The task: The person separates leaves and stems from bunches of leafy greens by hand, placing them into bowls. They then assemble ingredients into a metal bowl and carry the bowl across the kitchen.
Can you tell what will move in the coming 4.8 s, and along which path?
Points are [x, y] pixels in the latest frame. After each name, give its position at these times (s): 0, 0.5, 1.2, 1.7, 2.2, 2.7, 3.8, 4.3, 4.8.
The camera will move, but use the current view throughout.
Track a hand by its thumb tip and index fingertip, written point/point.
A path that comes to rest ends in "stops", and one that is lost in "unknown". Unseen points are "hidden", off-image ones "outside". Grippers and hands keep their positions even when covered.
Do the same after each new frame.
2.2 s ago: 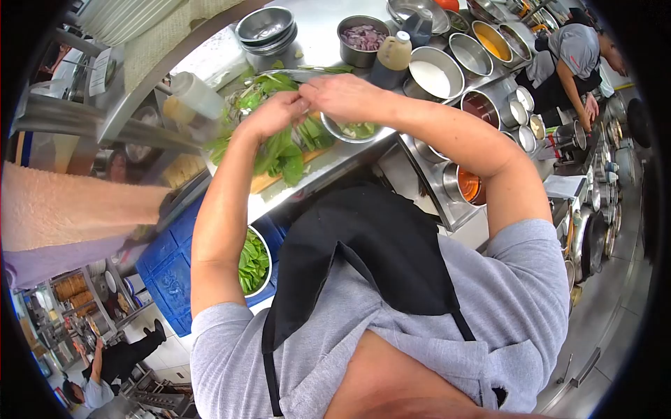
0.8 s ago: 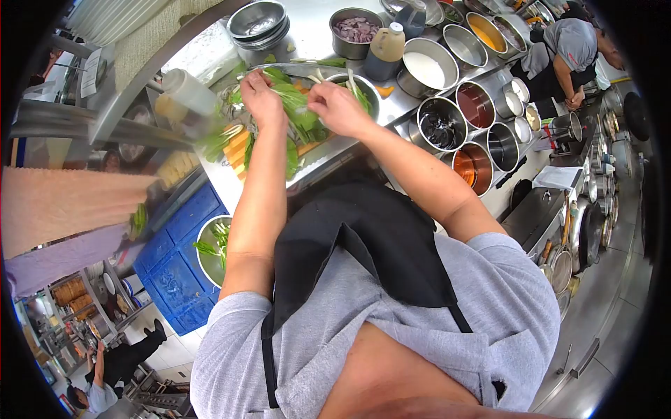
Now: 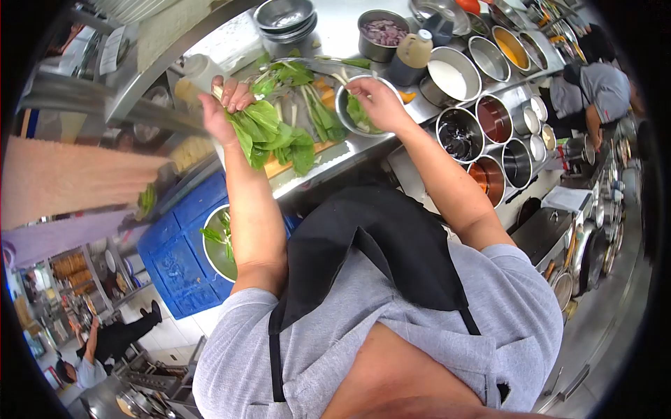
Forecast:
bunch of leafy greens: [255, 126] [236, 240] [242, 242] [242, 242] [242, 242] hidden hidden hidden hidden
small bunch of leafy greens: [232, 131] [232, 131] [232, 131] [232, 131] [232, 131] [235, 114] [257, 173] [238, 166] [259, 143]
left hand: [195, 94]/[216, 85] [213, 217]/[210, 213] [220, 251]/[213, 244] [251, 241]/[251, 243] [287, 162]/[283, 157] [247, 126]/[244, 118] [226, 153]/[242, 145] [202, 160]/[213, 152] [225, 136]/[229, 136]
right hand: [362, 97]/[350, 87] [331, 122]/[323, 117] [320, 127]/[313, 122] [327, 141]/[325, 136] [305, 142]/[297, 134] [380, 85]/[380, 71] [378, 95]/[376, 71] [261, 183]/[253, 165] [274, 142]/[270, 146]

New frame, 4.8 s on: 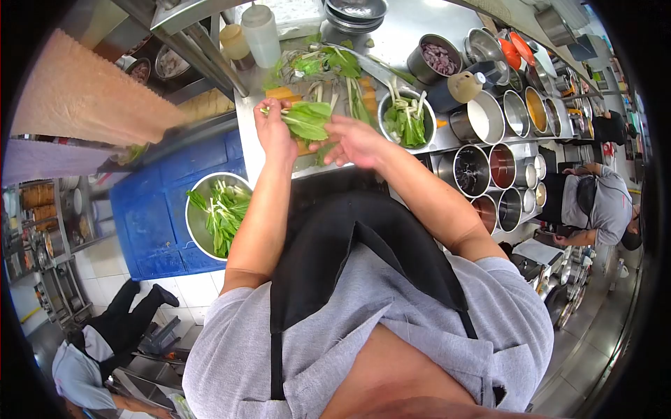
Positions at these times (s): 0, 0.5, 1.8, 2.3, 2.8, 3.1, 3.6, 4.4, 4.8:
small bunch of leafy greens: [304, 119] [265, 145] hidden hidden hidden hidden hidden hidden hidden
slender bunch of leafy greens: [358, 103] [358, 103] [350, 100] [347, 106] [367, 120] [350, 123] [334, 112] [261, 151] [232, 215]
left hand: [271, 99]/[274, 101] [246, 118]/[251, 121] [346, 75]/[345, 76] [386, 87]/[375, 97] [386, 60]/[389, 73] [327, 52]/[341, 66] [325, 71]/[324, 73] [234, 136]/[227, 121] [211, 212]/[205, 204]
right hand: [326, 125]/[318, 127] [421, 112]/[415, 113] [420, 142]/[413, 126] [398, 93]/[397, 84] [393, 75]/[387, 80] [409, 111]/[417, 90] [346, 125]/[354, 97] [257, 138]/[253, 138] [257, 158]/[255, 151]

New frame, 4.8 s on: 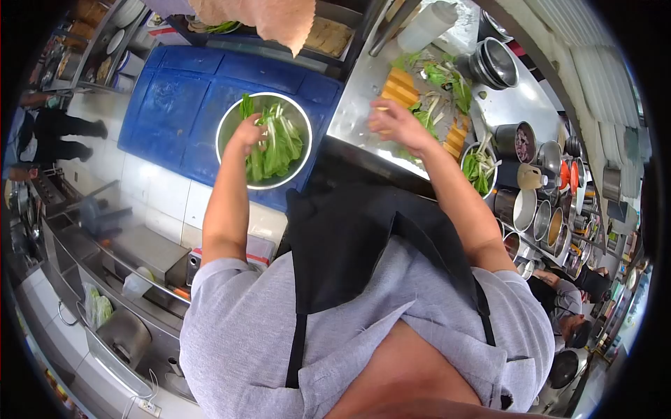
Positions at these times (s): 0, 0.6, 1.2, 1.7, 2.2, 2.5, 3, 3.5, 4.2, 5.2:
broad bunch of leafy greens: [423, 122] [423, 122] [425, 137] [445, 133] [456, 131] [456, 131] [456, 131] [441, 129] [452, 126] [433, 146]
left hand: [267, 128]/[262, 116] [232, 99]/[223, 95] [450, 112]/[443, 105] [463, 117]/[459, 115] [469, 169]/[459, 169] [474, 145]/[474, 152] [439, 102]/[444, 103] [450, 114]/[442, 103] [460, 109]/[465, 105] [456, 114]/[454, 124]
right hand: [378, 114]/[372, 107] [452, 142]/[447, 134] [488, 186]/[485, 177] [502, 194]/[502, 184] [471, 179]/[470, 174] [499, 161]/[492, 157] [470, 159]/[471, 147] [500, 173]/[507, 162] [464, 116]/[463, 108] [472, 125]/[476, 106]

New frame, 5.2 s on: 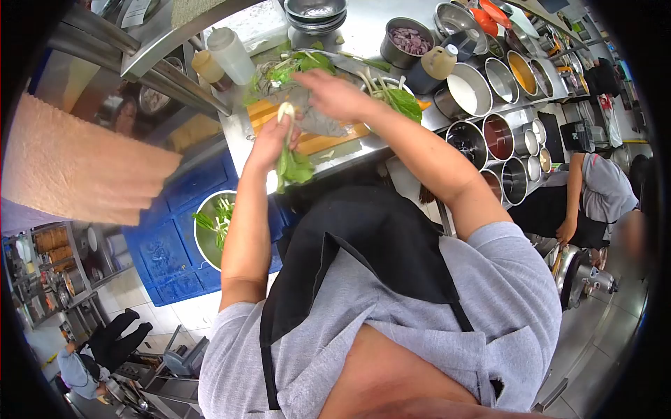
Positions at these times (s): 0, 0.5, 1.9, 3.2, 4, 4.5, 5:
broad bunch of leafy greens: [291, 155] [281, 169] [306, 138] [277, 105] [306, 77] [345, 59] [343, 53]
left hand: [283, 110]/[299, 114] [313, 138]/[304, 147] [277, 93]/[289, 104] [246, 96]/[252, 95] [279, 60]/[279, 58] [320, 36]/[314, 33] [323, 35]/[318, 32]
right hand: [310, 98]/[298, 80] [317, 144]/[316, 131] [303, 93]/[309, 102] [341, 38]/[339, 41] [332, 79]/[337, 75] [342, 66]/[334, 69] [398, 66]/[400, 70]

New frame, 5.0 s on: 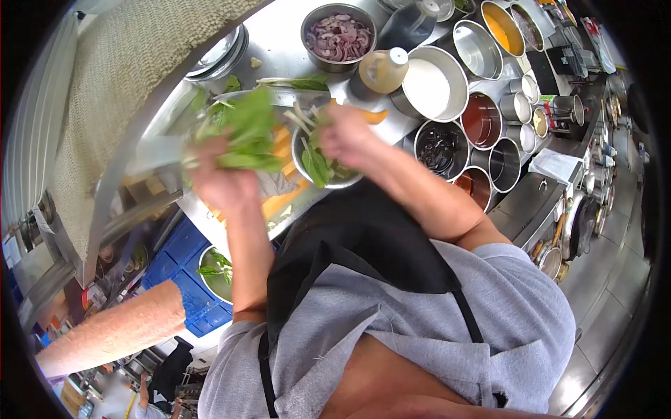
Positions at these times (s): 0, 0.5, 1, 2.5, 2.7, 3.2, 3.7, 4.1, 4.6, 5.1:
broad bunch of leafy greens: [241, 147] [256, 161] [271, 164] [259, 208] [261, 210] [218, 279] [231, 284] [231, 284] hidden hidden
long narrow green leaf: [298, 82] [298, 82] [298, 82] [298, 82] [298, 82] [298, 82] [298, 82] [274, 67] [220, 218] [212, 240]
left hand: [206, 141]/[199, 137] [229, 150]/[227, 124] [254, 154]/[244, 120] [222, 171]/[225, 171] [222, 173]/[227, 172] [201, 259]/[194, 251] [210, 292]/[198, 291] [209, 287]/[198, 280] [211, 199]/[210, 187] [213, 240]/[209, 237]
right hand: [324, 112]/[326, 121] [338, 156]/[324, 138] [290, 151]/[290, 140] [340, 133]/[336, 122] [339, 170]/[336, 144] [319, 180]/[306, 169] [286, 69]/[281, 61] [270, 73]/[272, 65] [210, 209]/[211, 203] [216, 241]/[217, 229]

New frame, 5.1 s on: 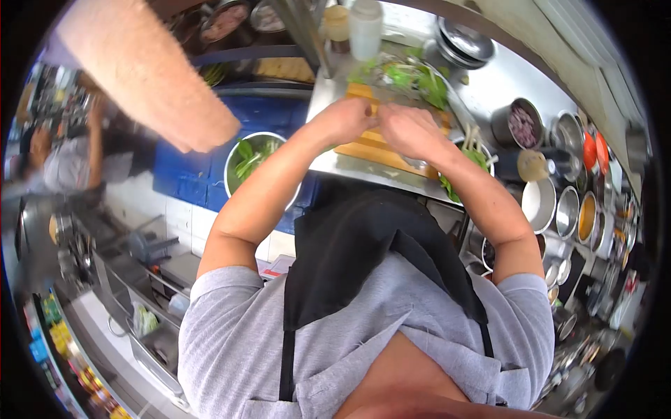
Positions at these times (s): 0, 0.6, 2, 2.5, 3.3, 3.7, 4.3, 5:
small metal bowl: [468, 166] [468, 166] [467, 172] [462, 186] [464, 173] [465, 174] [442, 160] [439, 171]
long narrow green leaf: [368, 119] [328, 125] hidden hidden hidden hidden hidden hidden
pile of leaf scraps: [407, 76] [407, 76] [407, 76] [422, 79] [415, 106] [418, 124] [473, 95] [453, 163]
crumpled gray wrapper: [411, 126] [411, 126] [411, 126] [411, 126] [408, 137] [412, 133] [448, 120] hidden
left hand: [376, 120]/[364, 116] [333, 95]/[336, 100] [323, 133]/[320, 116] [423, 82]/[406, 54] [403, 114]/[412, 88] [405, 141]/[414, 120] [452, 111]/[461, 84] [458, 188]/[468, 161]
right hand: [384, 123]/[388, 119] [362, 88]/[364, 91] [479, 202]/[479, 202] [467, 214]/[468, 204] [471, 202]/[471, 194] [469, 203]/[469, 196] [454, 189]/[453, 184] [452, 200]/[450, 194]

